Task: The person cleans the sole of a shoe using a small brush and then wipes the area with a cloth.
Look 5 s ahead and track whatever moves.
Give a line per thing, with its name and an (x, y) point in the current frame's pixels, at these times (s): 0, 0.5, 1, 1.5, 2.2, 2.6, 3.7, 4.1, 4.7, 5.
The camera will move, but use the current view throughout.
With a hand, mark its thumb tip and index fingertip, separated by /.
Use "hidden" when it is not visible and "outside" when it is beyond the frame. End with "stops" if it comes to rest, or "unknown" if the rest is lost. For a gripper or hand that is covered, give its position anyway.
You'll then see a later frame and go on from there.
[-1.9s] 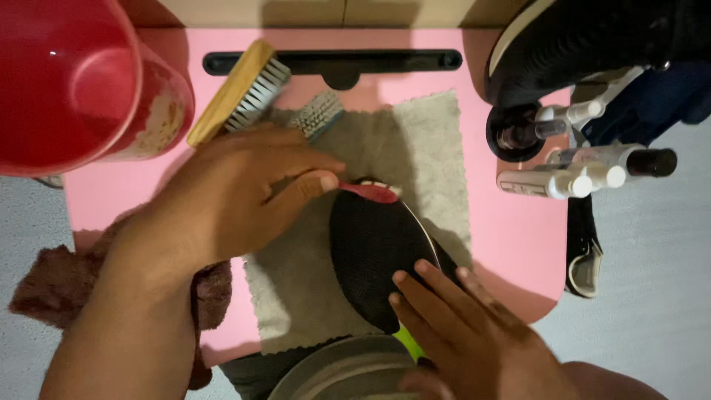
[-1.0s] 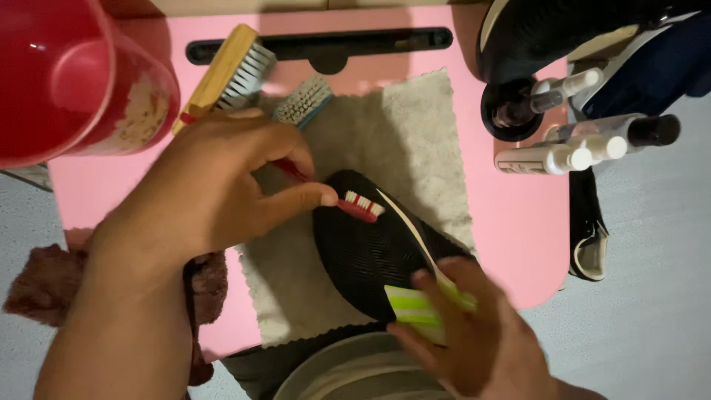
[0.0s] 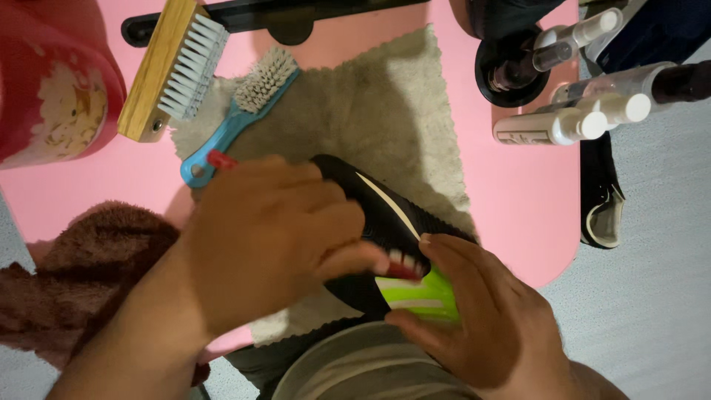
red toothbrush: (393, 269) (391, 243) (398, 256) (392, 276) (384, 243) (374, 260) (366, 230) stops
left hand: (394, 255)/(331, 246) (382, 237)/(314, 234) (385, 249)/(312, 250) (381, 262)/(315, 264) (372, 230)/(301, 238) (358, 245)/(293, 253) (354, 219)/(294, 226) (352, 217)/(300, 220) (350, 216)/(295, 222) (349, 216)/(302, 221)
right hand: (389, 312)/(429, 241) (395, 310)/(429, 239) (393, 310)/(429, 239) (393, 312)/(430, 240) (395, 311)/(428, 238) (392, 310)/(429, 239) (408, 342)/(446, 283) unknown

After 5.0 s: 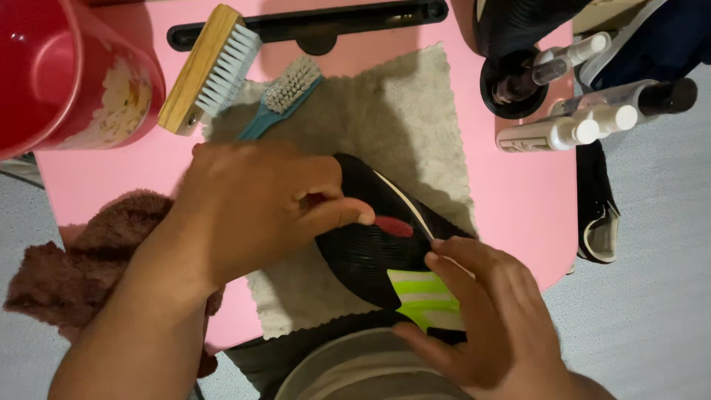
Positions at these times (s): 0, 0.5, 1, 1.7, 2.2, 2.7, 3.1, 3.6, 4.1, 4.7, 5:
red toothbrush: (381, 222) (380, 234) (375, 201) (367, 219) (363, 193) (356, 206) (385, 256) (366, 248) (385, 243) (380, 237) (371, 235)
left hand: (366, 210)/(321, 214) (368, 221)/(301, 229) (360, 188)/(308, 199) (359, 205)/(300, 220) (346, 178)/(291, 187) (344, 197)/(295, 200) (370, 239)/(309, 246) (348, 234)/(283, 244) (374, 228)/(302, 241) (371, 223)/(287, 239) (368, 224)/(283, 232)
right hand: (400, 330)/(431, 254) (397, 314)/(438, 233) stops

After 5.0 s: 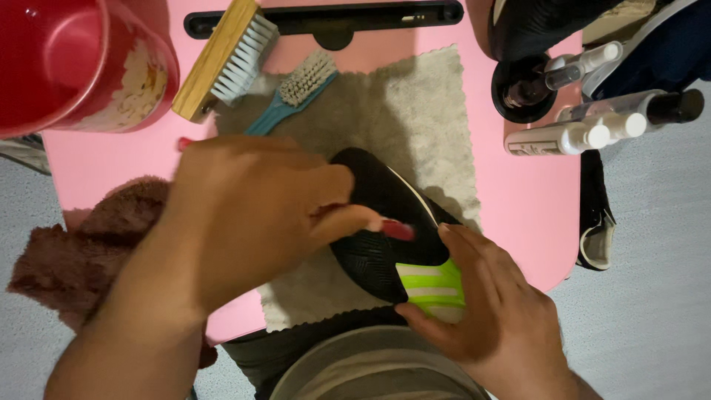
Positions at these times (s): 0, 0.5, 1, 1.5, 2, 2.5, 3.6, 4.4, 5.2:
red toothbrush: (388, 227) (369, 214) (378, 206) (418, 261) (384, 252) (386, 275) (387, 277) (368, 280) (377, 263)
left hand: (385, 216)/(300, 221) (358, 200)/(298, 203) (364, 192)/(302, 200) (412, 244)/(353, 249) (372, 237)/(320, 240) (380, 266)/(329, 248) (373, 261)/(325, 253) (356, 261)/(297, 260) (365, 250)/(312, 240)

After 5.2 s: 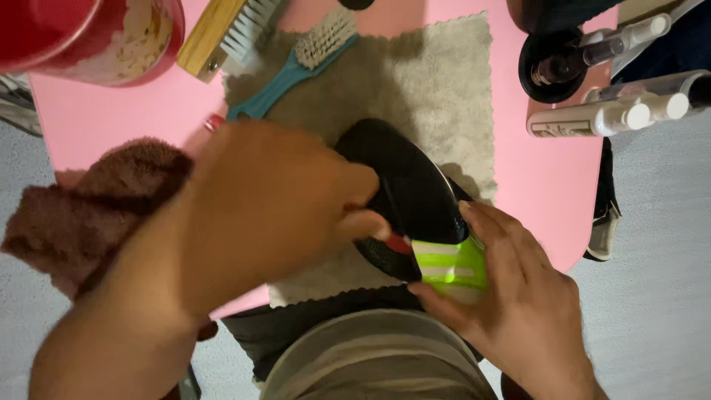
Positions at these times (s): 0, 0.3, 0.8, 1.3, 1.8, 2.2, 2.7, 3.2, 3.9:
red toothbrush: (392, 241) (347, 242) (354, 271) (347, 275) (339, 269) (331, 254) (340, 275) (309, 258) (326, 233)
left hand: (380, 227)/(326, 214) (326, 242)/(317, 233) (316, 295)/(348, 270) (302, 286)/(335, 272) (297, 286)/(326, 267) (289, 272)/(318, 253) (301, 293)/(339, 277) (256, 274)/(297, 256) (274, 243)/(317, 233)

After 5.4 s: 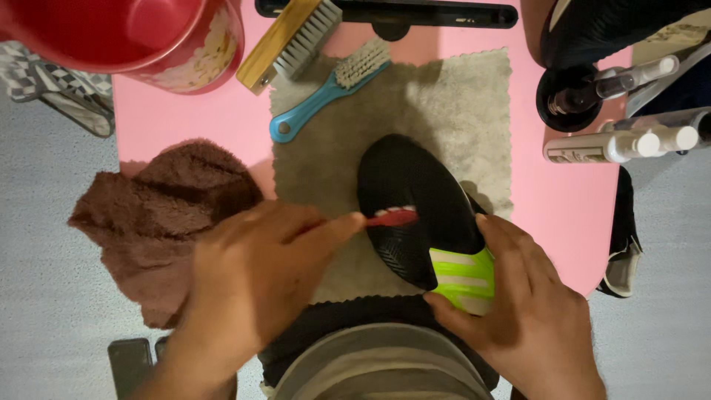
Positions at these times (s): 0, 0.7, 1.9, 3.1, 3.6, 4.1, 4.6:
red toothbrush: (370, 221) (368, 211) (334, 230) (343, 226) (341, 199) (326, 207) (326, 195)
left hand: (326, 231)/(359, 225) (329, 220)/(357, 216) (305, 244)/(319, 232) (302, 237)/(332, 227) (308, 207)/(327, 198) (287, 220)/(308, 207) (290, 217)/(318, 197)

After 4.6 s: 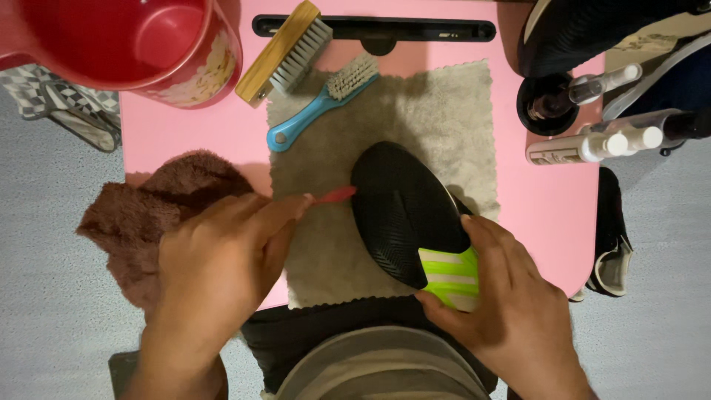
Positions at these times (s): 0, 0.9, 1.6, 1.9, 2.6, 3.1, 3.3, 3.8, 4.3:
red toothbrush: (319, 199) (369, 194) (360, 184) (376, 181) (378, 158) (364, 185) (351, 148) (354, 158) (350, 139)
left hand: (286, 220)/(311, 201) (331, 200)/(361, 197) (326, 194)/(352, 190) (345, 187)/(362, 190) (349, 173)/(372, 157) (326, 196)/(360, 189) (317, 165)/(340, 148) (321, 171)/(347, 174) (311, 155)/(345, 141)

